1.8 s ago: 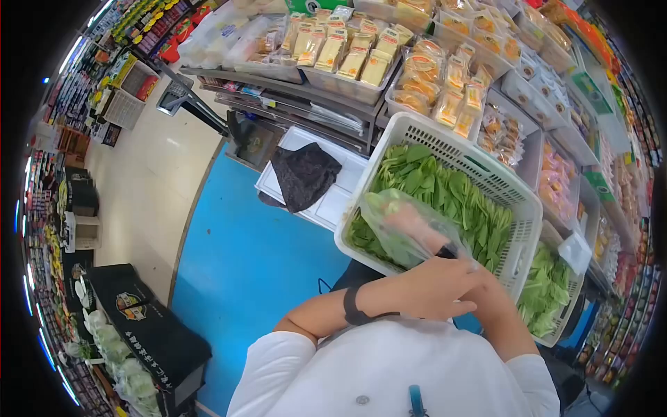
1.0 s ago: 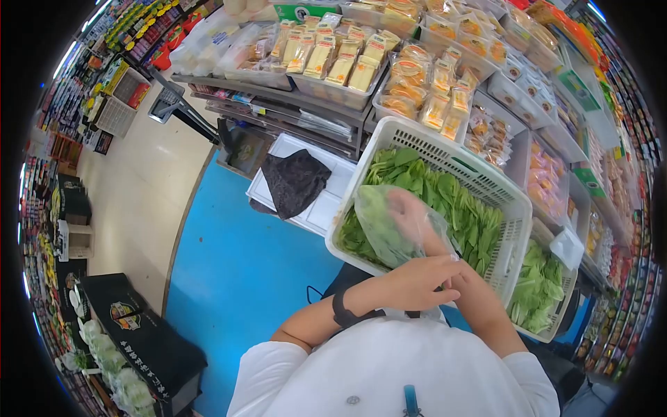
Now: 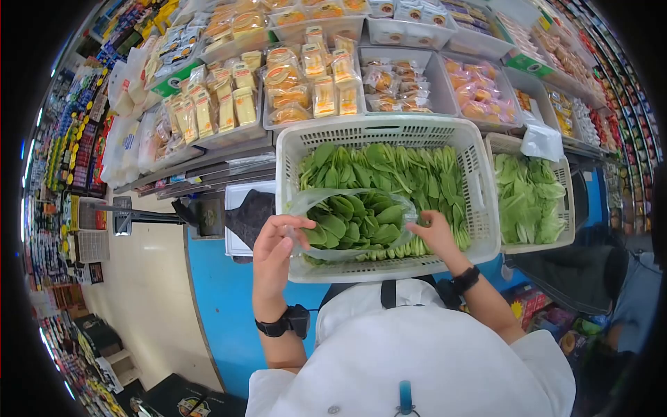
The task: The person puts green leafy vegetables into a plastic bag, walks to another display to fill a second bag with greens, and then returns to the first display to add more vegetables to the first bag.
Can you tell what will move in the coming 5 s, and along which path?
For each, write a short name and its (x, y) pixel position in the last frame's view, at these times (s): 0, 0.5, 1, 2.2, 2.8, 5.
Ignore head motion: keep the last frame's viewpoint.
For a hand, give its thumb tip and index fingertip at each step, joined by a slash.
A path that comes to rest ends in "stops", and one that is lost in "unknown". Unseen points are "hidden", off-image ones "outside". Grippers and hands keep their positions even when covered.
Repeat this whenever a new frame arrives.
clear plastic bag of leafy greens: (351, 222) (353, 218) (354, 227) (335, 286) outside (107, 412)
left hand: (291, 239)/(299, 221) (282, 230)/(289, 221) (287, 229)/(294, 223) (411, 280)/(406, 275) outside unknown
right hand: (416, 220)/(422, 215) (414, 219)/(408, 216) (418, 224)/(418, 224) (430, 210)/(409, 209) (282, 334)/(268, 344) (105, 402)/(107, 398)

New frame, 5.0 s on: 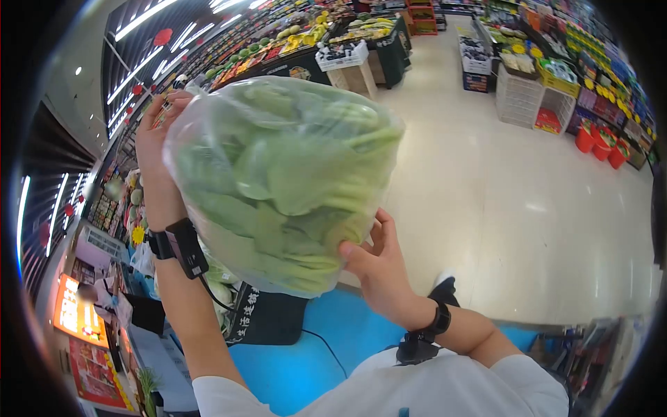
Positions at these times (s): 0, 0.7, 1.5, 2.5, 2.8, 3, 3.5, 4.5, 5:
clear plastic bag of leafy greens: (287, 182) (340, 93) (319, 56) (270, 77) (253, 74) (241, 76) (205, 81) (199, 116) (199, 118)
left hand: (164, 100)/(176, 92) (331, 70)/(335, 71) (317, 44)/(319, 44) (270, 61)/(269, 63) (247, 65)/(247, 66) (232, 76)/(232, 77) (211, 104)/(209, 108) (212, 109)/(214, 108) (198, 119)/(194, 119)
right hand: (352, 239)/(362, 206) (347, 105)/(339, 110) (337, 75)/(334, 81) (272, 70)/(270, 71) (251, 71)/(252, 72) (236, 71)/(239, 70) (197, 73)/(197, 74) (195, 113)/(195, 113) (196, 114)/(197, 116)

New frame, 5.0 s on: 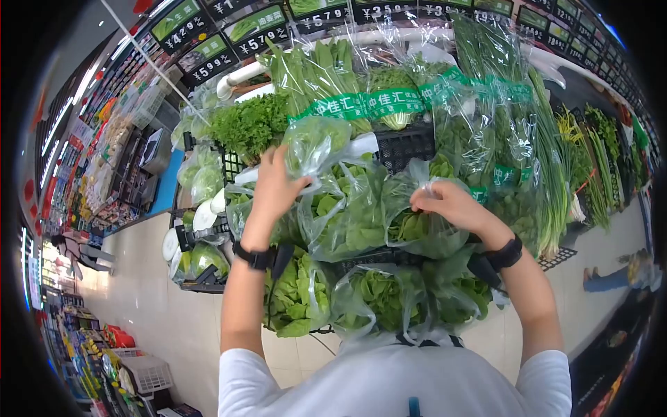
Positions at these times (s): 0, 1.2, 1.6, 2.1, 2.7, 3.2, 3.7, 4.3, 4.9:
clear plastic bag of leafy greens: (425, 212) (438, 213) (438, 213) (433, 206) (447, 202) (436, 193) (422, 193) (435, 191) (431, 193)
plastic bag of pale green lettuce: (316, 145) (292, 143) stops
left hand: (303, 175)/(288, 152) (277, 156)/(260, 144) (407, 195)/(413, 174) (399, 168)/(401, 171) (407, 183)/(416, 168) (402, 167)/(401, 168) (385, 163)/(389, 170) (417, 176)/(425, 173) (415, 187)/(406, 188)
right hand: (418, 202)/(415, 203) (516, 289)/(511, 279) (473, 255)/(479, 226) (442, 252)/(473, 215) (482, 222)/(496, 190) (446, 204)/(448, 196) (448, 185)/(445, 187) (437, 191)/(436, 184) (443, 192)/(445, 190)

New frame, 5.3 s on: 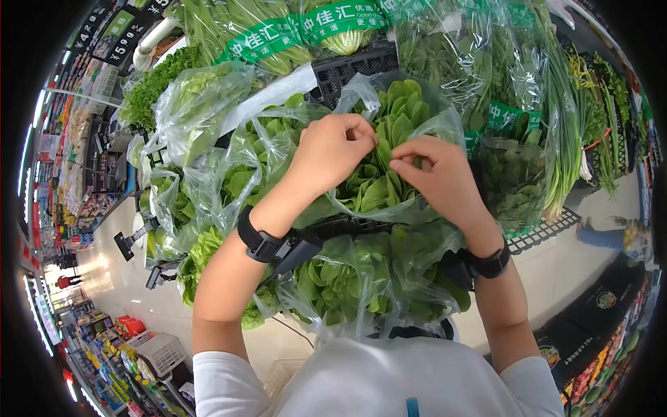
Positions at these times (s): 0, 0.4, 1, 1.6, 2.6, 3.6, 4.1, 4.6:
clear plastic bag of leafy greens: (394, 151) (394, 149) (398, 157) (397, 161) (391, 152) (410, 155) (395, 139) (390, 126)
left hand: (369, 139)/(362, 141) (358, 141)/(351, 131) (334, 127)/(321, 120) (357, 182)/(365, 166) (342, 189)/(362, 153) (378, 157)/(374, 134) (325, 144)/(312, 120) (384, 208)/(381, 204)
right hand: (399, 164)/(399, 154) (395, 165)/(379, 156) (477, 199)/(488, 168) (441, 215)/(454, 174) (425, 189)/(440, 134) (421, 215)/(443, 151) (406, 198)/(438, 141) (417, 173)/(434, 140)

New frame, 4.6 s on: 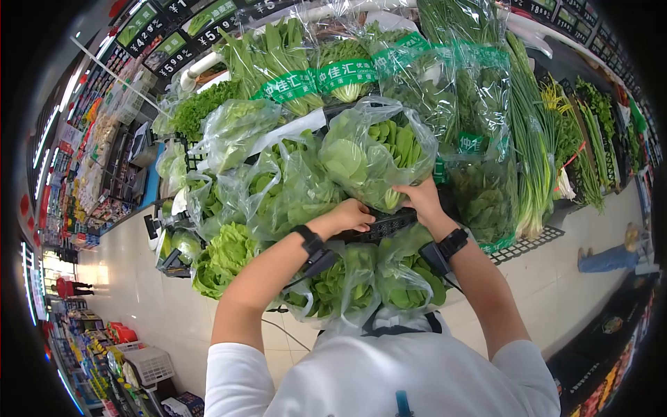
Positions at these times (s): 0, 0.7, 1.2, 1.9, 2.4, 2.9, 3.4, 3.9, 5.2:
left hand: (372, 219)/(370, 218) (381, 197)/(379, 203) (368, 215)/(368, 215) (330, 147)/(330, 144) (320, 155)/(327, 151) (236, 240)/(246, 215) (172, 384)/(177, 371) (201, 396)/(203, 390) (157, 332)/(159, 332)
right hand: (395, 187)/(411, 165) (398, 180)/(408, 163) (401, 198)/(423, 170) (422, 183)/(418, 164) (399, 187)/(405, 174) (457, 208)/(444, 199) (495, 250)/(493, 237) (236, 371)/(234, 366) (150, 286)/(152, 286)

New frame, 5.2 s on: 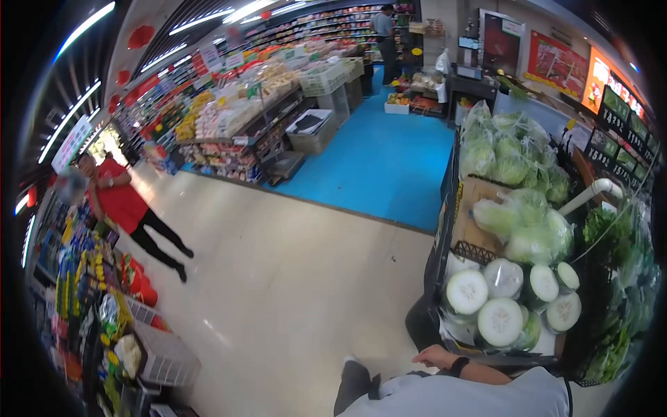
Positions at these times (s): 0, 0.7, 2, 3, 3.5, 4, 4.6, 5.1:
left hand: (289, 395)/(293, 396) (312, 218)/(315, 222) (350, 112)/(351, 116) (342, 101)/(344, 103) (350, 85)/(351, 88) (345, 88)/(345, 92) (338, 85)/(339, 87) (346, 82)/(346, 84)
right hand: (414, 359)/(415, 360) (401, 219)/(401, 223) (409, 156)/(412, 157) (394, 98)/(395, 100) (393, 94)/(394, 94) (379, 76)/(380, 77) (378, 71)/(379, 72) (353, 52)/(353, 52)

